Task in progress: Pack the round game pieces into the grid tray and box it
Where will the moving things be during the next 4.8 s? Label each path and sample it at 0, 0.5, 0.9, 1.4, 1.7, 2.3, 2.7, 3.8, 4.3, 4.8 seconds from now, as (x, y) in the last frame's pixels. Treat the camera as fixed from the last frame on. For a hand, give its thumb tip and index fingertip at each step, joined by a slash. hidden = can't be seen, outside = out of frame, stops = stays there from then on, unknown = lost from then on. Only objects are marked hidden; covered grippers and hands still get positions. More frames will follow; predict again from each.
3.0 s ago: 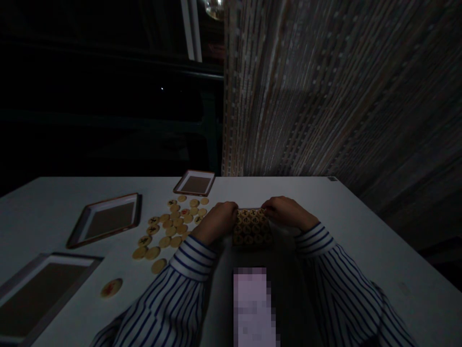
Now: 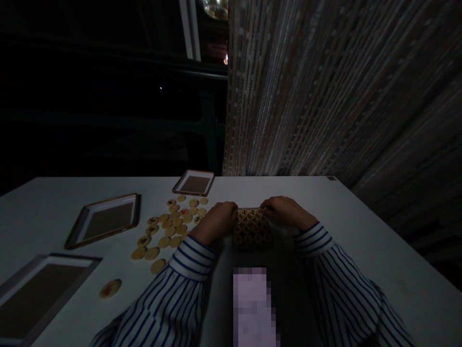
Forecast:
left hand: (237, 212)/(239, 217) (237, 211)/(238, 217) (233, 208)/(235, 208) (228, 230)/(232, 223) (230, 243)/(233, 230) (232, 248)/(236, 234) (232, 248)/(235, 234) (234, 249)/(235, 234) (233, 247)/(235, 235) (215, 236)/(214, 222)
right hand: (266, 212)/(262, 210) (266, 210)/(262, 207) (270, 210)/(266, 203) (274, 231)/(269, 216) (273, 242)/(268, 221) (271, 245)/(265, 222) (272, 246)/(266, 222) (269, 244)/(266, 221) (270, 233)/(269, 220) (280, 215)/(276, 208)

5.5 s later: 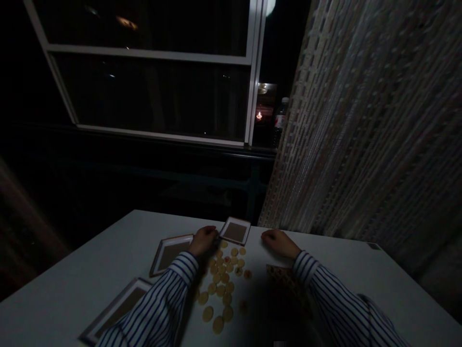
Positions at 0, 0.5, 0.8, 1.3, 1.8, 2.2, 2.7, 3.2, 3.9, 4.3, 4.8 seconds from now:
small printed box lid: (235, 230) (235, 230) (235, 230) (236, 231) (237, 225) (237, 226) (235, 229) (241, 239) (249, 253) (255, 263) (266, 274)
left hand: (217, 232)/(218, 229) (220, 227)/(222, 232) (221, 231)/(223, 237) (223, 234)/(226, 238) (227, 226)/(227, 221) (227, 227)/(224, 219) (223, 228)/(220, 220) (226, 241)/(223, 227) (229, 263)/(229, 244) (234, 280)/(236, 261) (244, 300)/(253, 280)
right hand: (263, 237)/(260, 240) (251, 236)/(253, 244) (248, 236)/(250, 243) (247, 235)/(248, 242) (247, 234)/(247, 242) (248, 237)/(248, 246) (258, 240)/(255, 244) (272, 247)/(269, 244) (288, 271)/(283, 260) (292, 284)/(287, 270) (291, 292)/(288, 267)

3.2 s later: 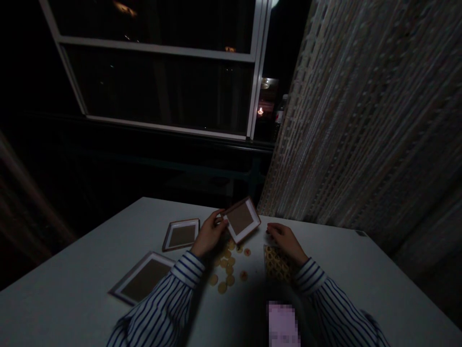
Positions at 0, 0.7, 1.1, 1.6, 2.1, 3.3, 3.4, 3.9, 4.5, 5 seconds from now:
small printed box lid: (242, 220) (249, 231) (253, 239) (263, 248) (263, 249) (263, 248) (264, 247) (262, 247) (265, 245) (263, 251)
left hand: (229, 220)/(226, 210) (232, 237)/(231, 224) (235, 252)/(237, 237) (243, 267)/(252, 251) (246, 270)/(255, 257) (245, 274)/(255, 262) (245, 275)/(255, 262) (244, 275)/(254, 262) (242, 270)/(248, 253) (243, 260)/(237, 245)
right hand: (268, 227)/(265, 226) (281, 245)/(277, 239) (284, 256)/(281, 247) (283, 261)/(282, 243) (283, 263)/(283, 245) (285, 260)/(281, 247) stops

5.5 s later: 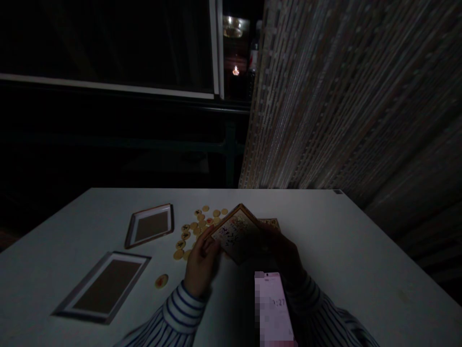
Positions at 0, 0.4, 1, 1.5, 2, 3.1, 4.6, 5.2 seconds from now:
small printed box lid: (239, 233) (238, 233) (235, 227) (236, 225) (242, 228) (241, 231) (246, 235) (252, 226)
left hand: (219, 241)/(214, 226) (217, 240)/(212, 227) (213, 237)/(209, 233) (215, 239)/(210, 234) (222, 242)/(217, 237) (215, 237)/(214, 230) (220, 231)/(219, 224) (228, 234)/(223, 223)
right hand: (267, 240)/(263, 227) (265, 242)/(262, 227) (266, 243)/(267, 224) (263, 243)/(264, 225) (264, 241)/(264, 222) (269, 236)/(267, 223) (269, 242)/(267, 232) (276, 234)/(274, 225)

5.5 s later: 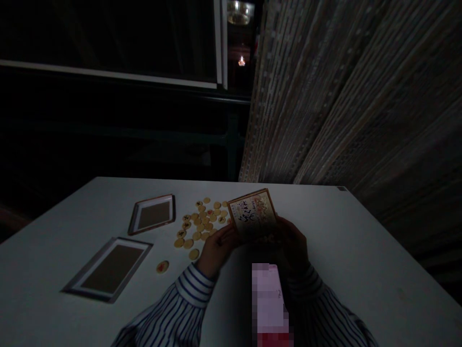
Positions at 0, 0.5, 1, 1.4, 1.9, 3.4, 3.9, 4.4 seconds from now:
small printed box lid: (253, 216) (250, 214) (249, 214) (248, 215) (249, 213) (249, 215) (250, 221) (248, 225)
left hand: (240, 237)/(238, 225) (241, 237)/(239, 225) (239, 235)/(235, 222) (238, 236)/(235, 222) (237, 233)/(234, 221) (229, 226)/(226, 219) (227, 226)/(225, 218) (224, 225)/(223, 219)

